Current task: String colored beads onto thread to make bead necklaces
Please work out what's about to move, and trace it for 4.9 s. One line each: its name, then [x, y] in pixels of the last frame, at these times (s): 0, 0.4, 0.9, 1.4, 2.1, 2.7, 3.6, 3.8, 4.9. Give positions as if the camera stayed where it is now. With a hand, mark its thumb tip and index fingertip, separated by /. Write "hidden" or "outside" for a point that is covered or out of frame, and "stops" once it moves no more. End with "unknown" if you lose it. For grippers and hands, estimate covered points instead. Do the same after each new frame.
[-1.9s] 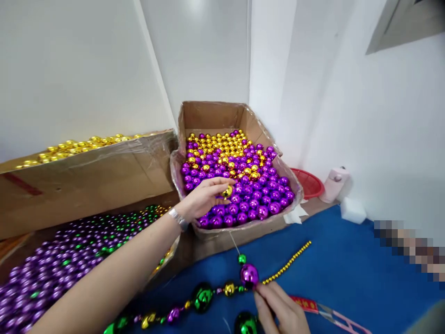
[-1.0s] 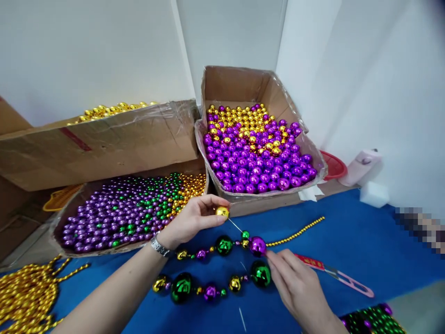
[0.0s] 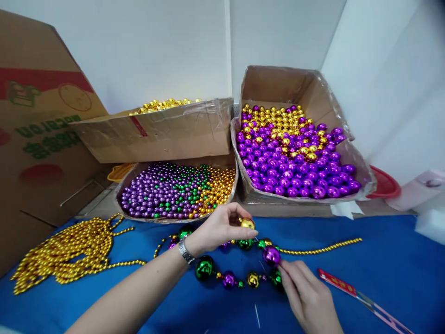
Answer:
multicolored bead necklace: [229, 264] [229, 266] [228, 265] [227, 271] [222, 258] [230, 260] [242, 263] [232, 252] [231, 262]
large gold bead: [247, 225] [238, 226] [234, 227] [246, 238] [248, 234] [240, 233] [300, 259] [317, 283] [335, 310]
small purple bead: hidden hidden hidden hidden hidden [230, 211] hidden hidden [347, 306]
long thin beading needle: hidden hidden hidden hidden [242, 222] [234, 223] hidden hidden [379, 246]
left hand: [257, 235]/[250, 221] [248, 234]/[243, 221] [244, 235]/[239, 223] [251, 243]/[255, 230] [211, 201]/[212, 199] [227, 209]/[228, 206] [300, 251]/[298, 250] [325, 272]/[324, 275] [307, 326]/[302, 289]
right hand: [285, 275]/[277, 266] [277, 274]/[268, 267] [273, 275]/[263, 269] [263, 269]/[258, 266] [270, 272]/[264, 272] [270, 274]/[261, 271] [310, 279]/[307, 264] [314, 293]/[307, 275] [367, 276]/[359, 271]

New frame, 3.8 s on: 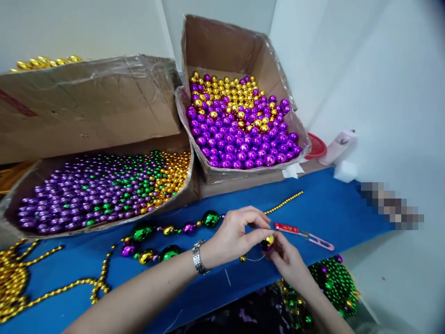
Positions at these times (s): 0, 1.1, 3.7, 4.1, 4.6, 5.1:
multicolored bead necklace: [191, 239] [195, 248] [171, 257] [188, 253] [194, 251] [196, 252]
large gold bead: [268, 240] [284, 249] hidden [243, 270] stops
small purple bead: hidden [290, 244] hidden [237, 282] stops
large green bead: hidden hidden outside [166, 226] [176, 223] [183, 225]
long thin beading needle: hidden [310, 197] [202, 236] [210, 246] [213, 249] [215, 245]
left hand: [272, 231]/[272, 233] [265, 273]/[261, 247] outside [151, 219]/[164, 213] [162, 216]/[184, 214] [170, 218]/[191, 215]
right hand: [269, 247]/[264, 235] [302, 222]/[297, 220] [224, 269]/[216, 261] [236, 269]/[225, 264] [240, 270]/[228, 267] [240, 266]/[228, 259]

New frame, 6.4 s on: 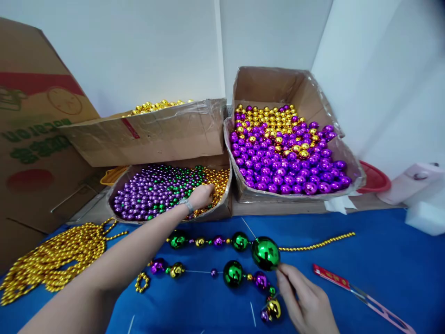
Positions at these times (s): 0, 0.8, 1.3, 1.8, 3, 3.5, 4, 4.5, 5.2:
multicolored bead necklace: [219, 258] [221, 258] [223, 262] [225, 267] [242, 254] [236, 257] [230, 259] [232, 261] [201, 256]
large gold bead: [273, 309] [273, 309] [273, 309] [273, 309] [278, 266] [281, 286] stops
large green bead: [266, 253] [269, 254] [269, 251] [277, 248] [290, 248] [273, 263] stops
small gold bead: hidden hidden [242, 212] [267, 242] hidden hidden hidden hidden hidden
large purple bead: hidden hidden hidden hidden [270, 172] [255, 194] [250, 200] [254, 210] [249, 222]
long thin beading needle: [250, 229] [251, 229] [252, 229] [288, 287] [293, 217] [267, 224] [263, 230] [267, 237] [261, 244]
left hand: [216, 195]/[216, 192] [221, 187]/[223, 187] [240, 208]/[245, 210] [269, 232]/[266, 229] [275, 184]/[273, 176] [255, 191]/[255, 184] [251, 198]/[245, 191] [263, 216]/[249, 195] [258, 231]/[241, 202]
right hand: [283, 279]/[274, 271] [286, 281]/[277, 273] [288, 277]/[277, 269] [295, 269]/[287, 263] [301, 247]/[290, 241] [290, 262]/[279, 251] [286, 267]/[275, 255] [284, 265]/[273, 254] [274, 263]/[265, 253]

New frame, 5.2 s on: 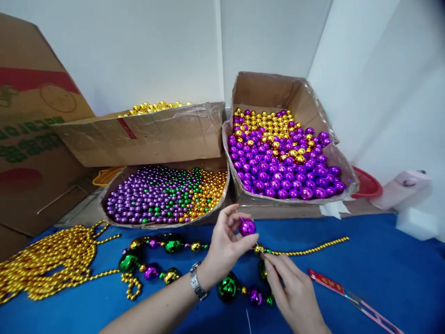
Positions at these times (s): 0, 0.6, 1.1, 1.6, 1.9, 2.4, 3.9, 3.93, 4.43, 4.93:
multicolored bead necklace: [198, 262] [209, 266] [214, 264] [213, 266] [215, 264] [216, 262] [209, 259] [209, 259] [221, 268] [223, 269]
large green bead: [264, 270] [264, 270] [264, 270] [264, 270] [264, 270] [264, 270] hidden hidden [294, 273] [289, 310]
large purple bead: [248, 227] [267, 248] [266, 247] [270, 249] [275, 245] [272, 245] [275, 260] stops
small green bead: hidden hidden hidden hidden hidden hidden [264, 250] [265, 250] [246, 224] [246, 222]
long thin beading needle: [259, 250] [255, 224] [254, 224] [257, 224] [262, 220] [259, 220] [247, 237] [247, 237] [258, 241] [256, 241]
left hand: [257, 237]/[240, 207] [199, 202]/[197, 200] [192, 205]/[195, 205] [196, 205]/[194, 205] [207, 196]/[206, 197] [215, 198]/[214, 195] [274, 268]/[274, 246] [277, 273]/[276, 248] [245, 222]/[248, 217] [245, 220]/[246, 216]
right hand: [272, 269]/[263, 259] [276, 269]/[269, 261] [277, 267]/[269, 261] [280, 267]/[272, 262] [284, 265]/[276, 257] [282, 264]/[274, 258] [289, 277]/[281, 261] [289, 277]/[281, 262] [292, 286]/[281, 274] [291, 285]/[280, 273]

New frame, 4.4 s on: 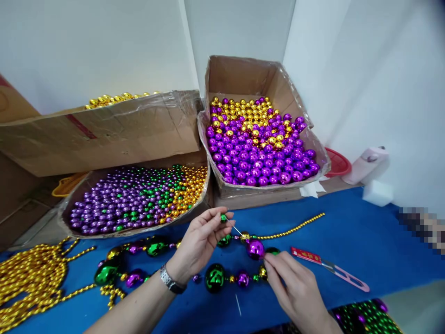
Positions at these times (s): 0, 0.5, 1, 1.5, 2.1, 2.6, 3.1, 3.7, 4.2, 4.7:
multicolored bead necklace: [202, 266] [204, 266] [202, 259] [196, 259] [189, 260] [222, 263] [256, 245] [242, 248] [246, 263] [216, 298]
large green bead: [272, 257] [268, 292] [291, 277] [260, 282] [260, 282] [249, 265] [269, 260] [276, 267] [267, 276] [259, 289]
large purple bead: [255, 250] [256, 250] [291, 246] [282, 245] [272, 244] [262, 243] [282, 237] [297, 243] [283, 251] [274, 261]
small green bead: [224, 218] [224, 216] hidden hidden hidden [262, 236] hidden hidden hidden hidden
long thin beading needle: [238, 232] [238, 232] [267, 237] [293, 241] [342, 225] [374, 233] [351, 241] [355, 241] stops
left hand: [223, 216]/[226, 210] [221, 214]/[224, 209] [293, 236]/[297, 235] [288, 240]/[291, 244] [290, 249]/[286, 251] [270, 226]/[268, 236] [297, 175]/[295, 183] [296, 178]/[291, 185] [294, 193]/[286, 201] [309, 245]/[304, 251]
right hand: [271, 269]/[261, 260] [271, 268]/[261, 258] [288, 252]/[284, 248] [293, 252]/[291, 239] [338, 223]/[338, 227] [391, 226]/[391, 227] [373, 232]/[375, 232] [323, 209]/[323, 204] [330, 227]/[311, 207] [298, 230]/[283, 220]

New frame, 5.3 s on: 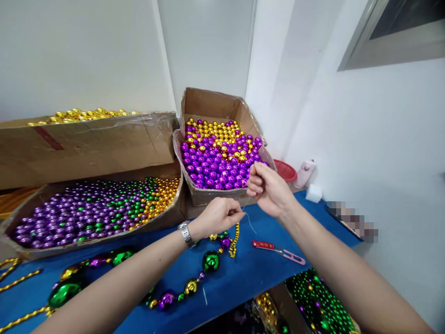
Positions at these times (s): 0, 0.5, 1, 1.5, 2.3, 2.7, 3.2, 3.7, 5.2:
multicolored bead necklace: [170, 278] [156, 276] [171, 260] [164, 256] [160, 255] [160, 255] [156, 258] [153, 259] [161, 257]
large green bead: [211, 262] [196, 269] [222, 260] [207, 240] [207, 241] [207, 242] [206, 237] [202, 238] [205, 232]
large purple bead: [226, 243] [220, 239] [215, 236] [210, 232] hidden hidden hidden [205, 223] [211, 221]
left hand: [246, 215]/[242, 222] [237, 223]/[233, 232] [248, 230]/[251, 234] [229, 213]/[228, 221] [220, 219]/[226, 218] [222, 220]/[230, 219] [212, 222]/[220, 216] [196, 205]/[196, 213] [214, 202]/[214, 210]
right hand: [251, 165]/[253, 174] outside [117, 230]/[120, 212] [236, 223]/[235, 230] [228, 223]/[227, 231] [231, 213]/[226, 216] [224, 223]/[223, 230] [239, 220]/[235, 228] [228, 222]/[229, 226]

